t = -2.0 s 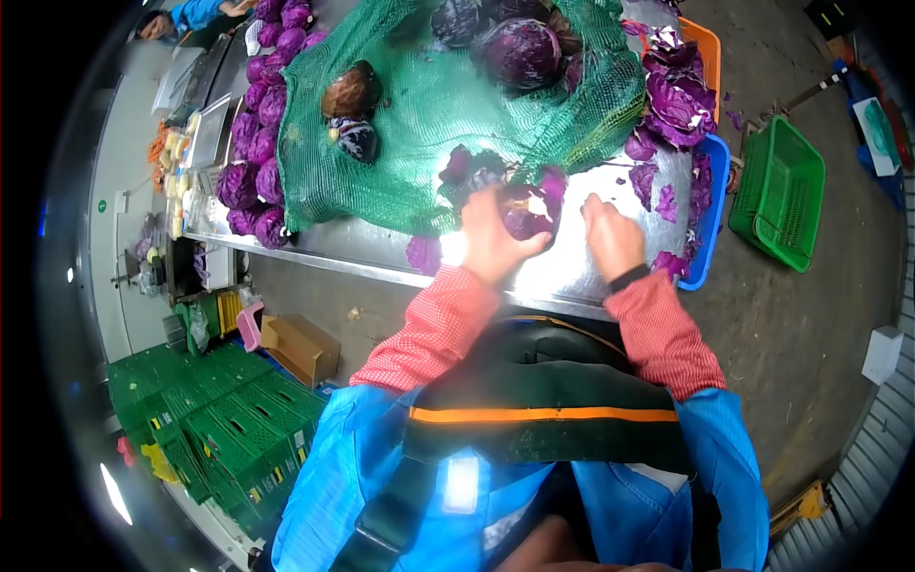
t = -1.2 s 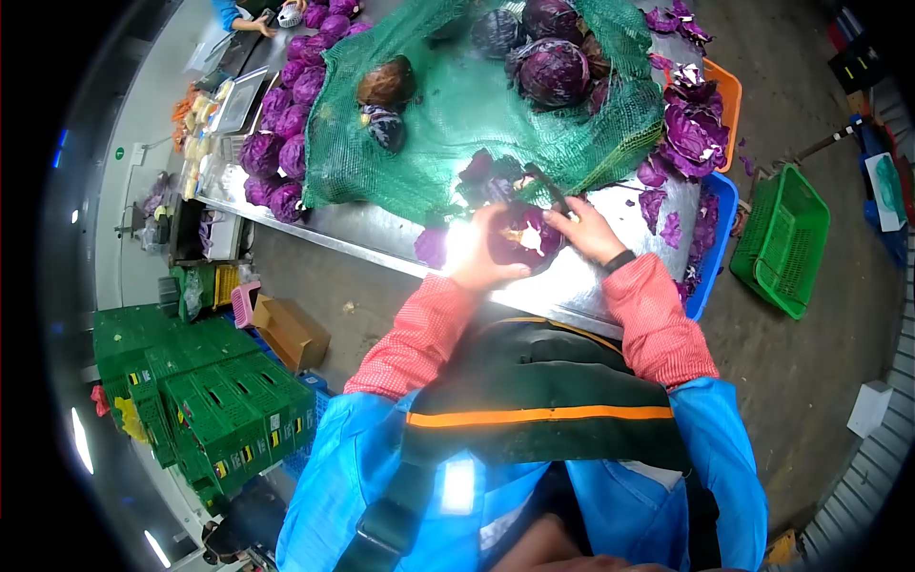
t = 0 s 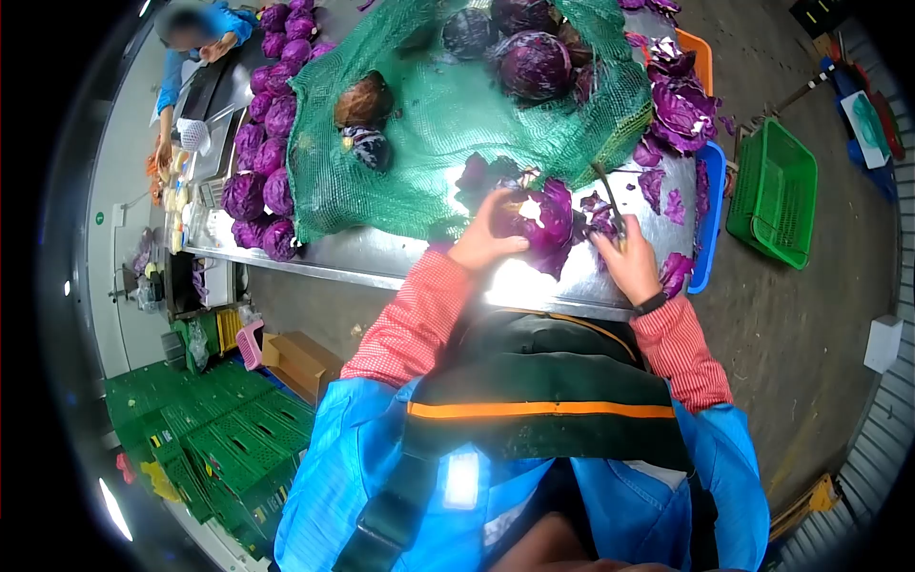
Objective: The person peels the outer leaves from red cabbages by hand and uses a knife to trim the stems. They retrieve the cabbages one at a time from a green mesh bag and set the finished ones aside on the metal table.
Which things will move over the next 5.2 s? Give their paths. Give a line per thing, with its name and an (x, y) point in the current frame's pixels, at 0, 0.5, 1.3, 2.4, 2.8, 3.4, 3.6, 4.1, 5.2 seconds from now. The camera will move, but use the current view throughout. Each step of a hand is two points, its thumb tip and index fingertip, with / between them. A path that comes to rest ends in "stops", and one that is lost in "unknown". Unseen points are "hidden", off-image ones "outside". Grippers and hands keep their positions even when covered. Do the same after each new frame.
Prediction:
red cabbage: (526, 219) (533, 224) (521, 202) (516, 200) (517, 201) (528, 203) (520, 214) (513, 212) (507, 222)
curved knife: (610, 202) (594, 195) (552, 202) (553, 202) (575, 217) (578, 186) (578, 172) (541, 176) hidden
left hand: (527, 246)/(511, 191) (530, 255)/(526, 188) (541, 224)/(495, 179) (530, 223)/(490, 175) (534, 225)/(489, 177) (545, 229)/(502, 178) (533, 239)/(495, 185) (528, 238)/(486, 185) (516, 264)/(477, 202)
right hand: (596, 236)/(611, 223) (590, 225)/(601, 208) (568, 218)/(576, 214) (562, 208)/(574, 209) (576, 219)/(588, 218) (595, 204)/(604, 205) (586, 186)/(593, 186) (555, 211)/(563, 195) (500, 213)/(500, 176)

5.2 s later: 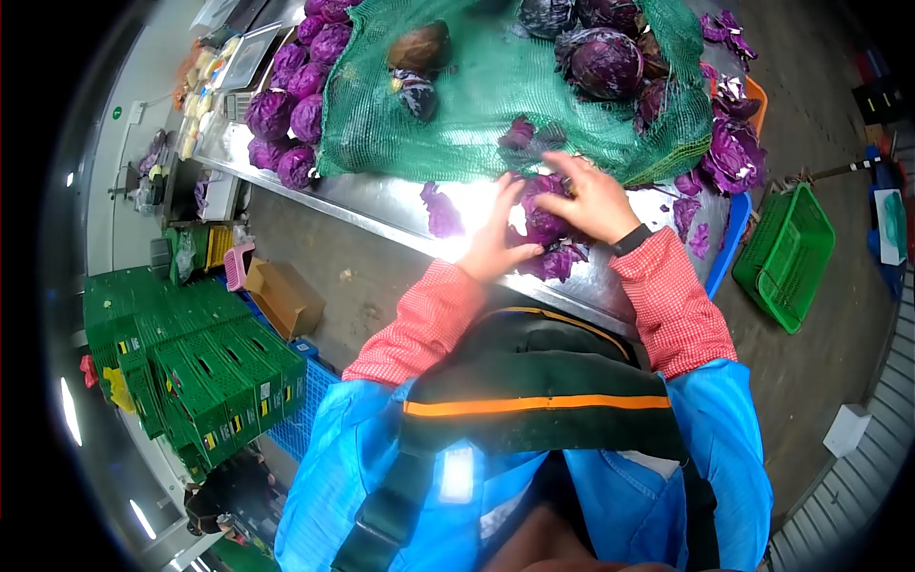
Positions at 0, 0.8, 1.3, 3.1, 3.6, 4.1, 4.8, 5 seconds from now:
red cabbage: (543, 209) (528, 201) (528, 201) (574, 250) (586, 224) (583, 212) (598, 192) (607, 192)
curved knife: hidden (577, 177) (572, 175) (611, 217) (634, 187) (630, 184) (623, 204) (631, 205)
left hand: (540, 252)/(519, 181) (530, 224)/(504, 168) (530, 224)/(503, 170) (529, 207)/(562, 202) (525, 185)/(591, 197) (568, 231)/(553, 174) (613, 216)/(582, 159) (620, 213)/(591, 157)
right hand: (541, 198)/(549, 161) (561, 198)/(569, 186) (559, 199)/(563, 196) (615, 270)/(613, 235) (610, 246)/(630, 182) (614, 221)/(612, 199) (639, 235)/(645, 229) (639, 223)/(648, 229)

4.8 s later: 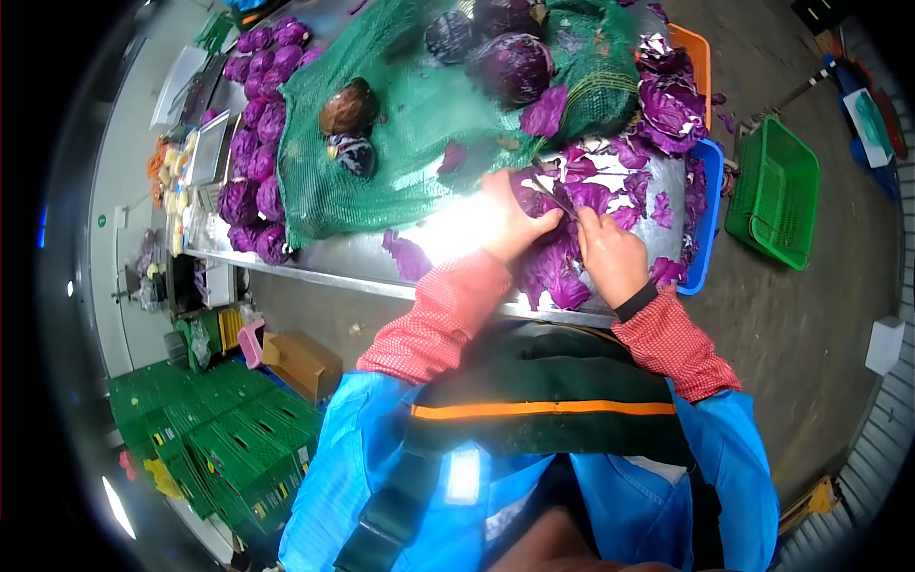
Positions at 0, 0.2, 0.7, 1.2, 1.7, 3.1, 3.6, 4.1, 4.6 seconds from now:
red cabbage: (533, 197) (544, 194) (536, 212) (521, 229) (522, 231) (493, 230) (515, 245) (528, 249) (528, 249)
curved knife: (559, 202) (571, 199) (575, 167) (541, 190) (560, 192) (618, 161) (536, 206) (574, 214) (549, 207)
left hand: (554, 216)/(510, 170) (562, 210)/(518, 165) (552, 234)/(514, 179) (544, 262)/(499, 204) (551, 264)/(501, 203) (444, 224)/(500, 203) (516, 255)/(496, 209) (536, 272)/(509, 213) (538, 272)/(511, 210)
right hand: (583, 227)/(588, 219) (584, 214)/(595, 217) (560, 193)/(583, 170) (535, 230)/(564, 183) (541, 235)/(560, 198) (603, 184)/(621, 175) (531, 248)/(546, 207) (579, 217)/(590, 211) (554, 246)/(562, 224)

